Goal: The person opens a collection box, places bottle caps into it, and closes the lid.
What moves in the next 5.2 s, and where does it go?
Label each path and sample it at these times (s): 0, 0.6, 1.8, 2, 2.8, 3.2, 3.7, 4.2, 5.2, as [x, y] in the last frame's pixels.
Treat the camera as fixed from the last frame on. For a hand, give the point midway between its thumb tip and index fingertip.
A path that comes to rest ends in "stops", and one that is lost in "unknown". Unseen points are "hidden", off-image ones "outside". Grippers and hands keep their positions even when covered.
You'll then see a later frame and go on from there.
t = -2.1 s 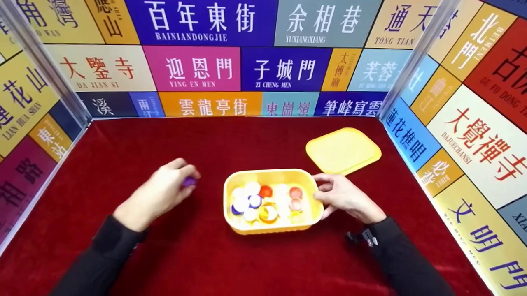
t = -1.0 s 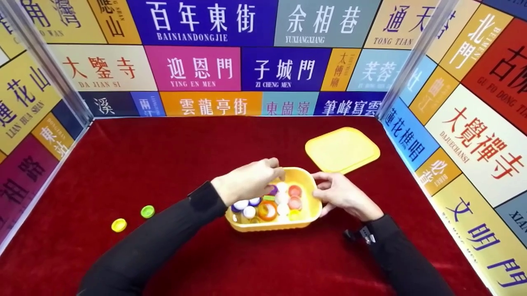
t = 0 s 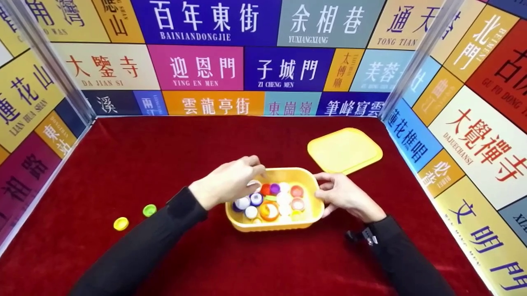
green bottle cap: [150, 210] hidden [151, 210] [152, 209] [179, 192] [207, 180] [239, 184] [249, 198] [247, 197]
left hand: [268, 179] [228, 173] [169, 205] [168, 205] [194, 187] [222, 178] [252, 182] [260, 188] [249, 180]

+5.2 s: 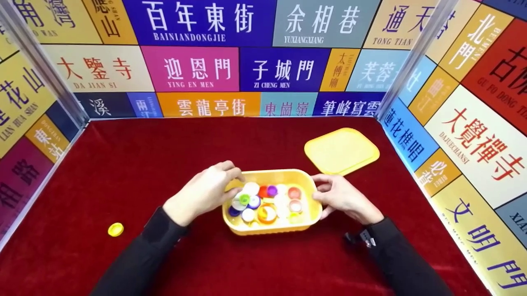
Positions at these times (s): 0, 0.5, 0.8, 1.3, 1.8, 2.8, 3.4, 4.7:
yellow bottle cap: [115, 229] [115, 229] [115, 229] [115, 229] [116, 232] [146, 204] [220, 184] [236, 192]
left hand: [246, 183] [202, 183] [163, 198] [138, 209] [137, 213] [161, 201] [233, 184] [236, 195]

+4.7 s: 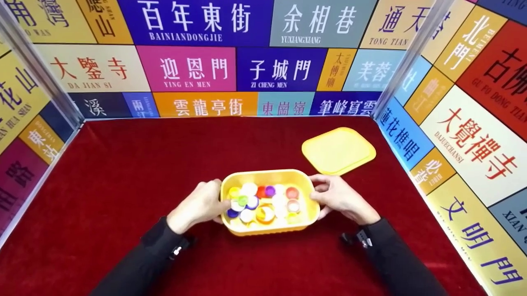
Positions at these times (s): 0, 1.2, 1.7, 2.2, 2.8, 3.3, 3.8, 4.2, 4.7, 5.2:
purple bottle cap: [270, 191] [258, 179] [251, 178] [250, 180] [255, 184] stops
green bottle cap: [242, 201] [227, 186] [214, 187] [210, 193] [219, 197] stops
yellow bottle cap: [234, 192] [221, 179] [211, 177] [209, 179] [218, 184] stops
yellow plastic box: [270, 202] [252, 190] [242, 188] [238, 188] [249, 191] [248, 190] [238, 200] stops
yellow plastic lid: [338, 151] [338, 151] [338, 151] [338, 151] [338, 151] [338, 151] [338, 151] [338, 152] [337, 148] [326, 141]
left hand: [234, 196] [221, 180] [211, 178] [210, 175] [217, 181] stops
right hand: [311, 186] [299, 175] [290, 172] unknown

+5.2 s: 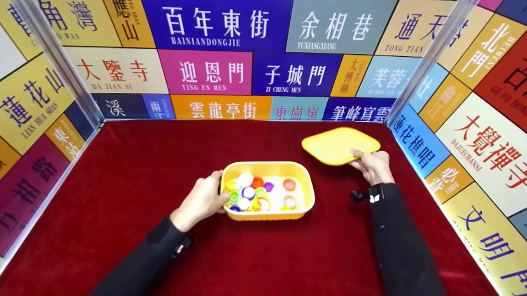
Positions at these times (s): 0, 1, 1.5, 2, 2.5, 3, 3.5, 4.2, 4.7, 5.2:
yellow plastic lid: [340, 146] [298, 152] [284, 157] [281, 142] [286, 163] [286, 167] [272, 178] [268, 184] stops
left hand: [231, 179] [245, 162] [257, 160] [252, 159] [248, 165] [236, 150] [236, 164] [231, 168] [231, 171] [232, 175]
right hand: [357, 145] [323, 150] [309, 158] [310, 152] [329, 146] [326, 152] [312, 160] [308, 165] [307, 167] [307, 172]

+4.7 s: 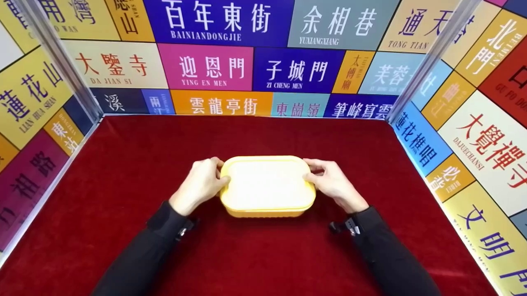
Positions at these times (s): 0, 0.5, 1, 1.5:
left hand: [231, 168] [232, 171] [250, 165] [266, 171]
right hand: [308, 164] [307, 169] [306, 165] [287, 173]

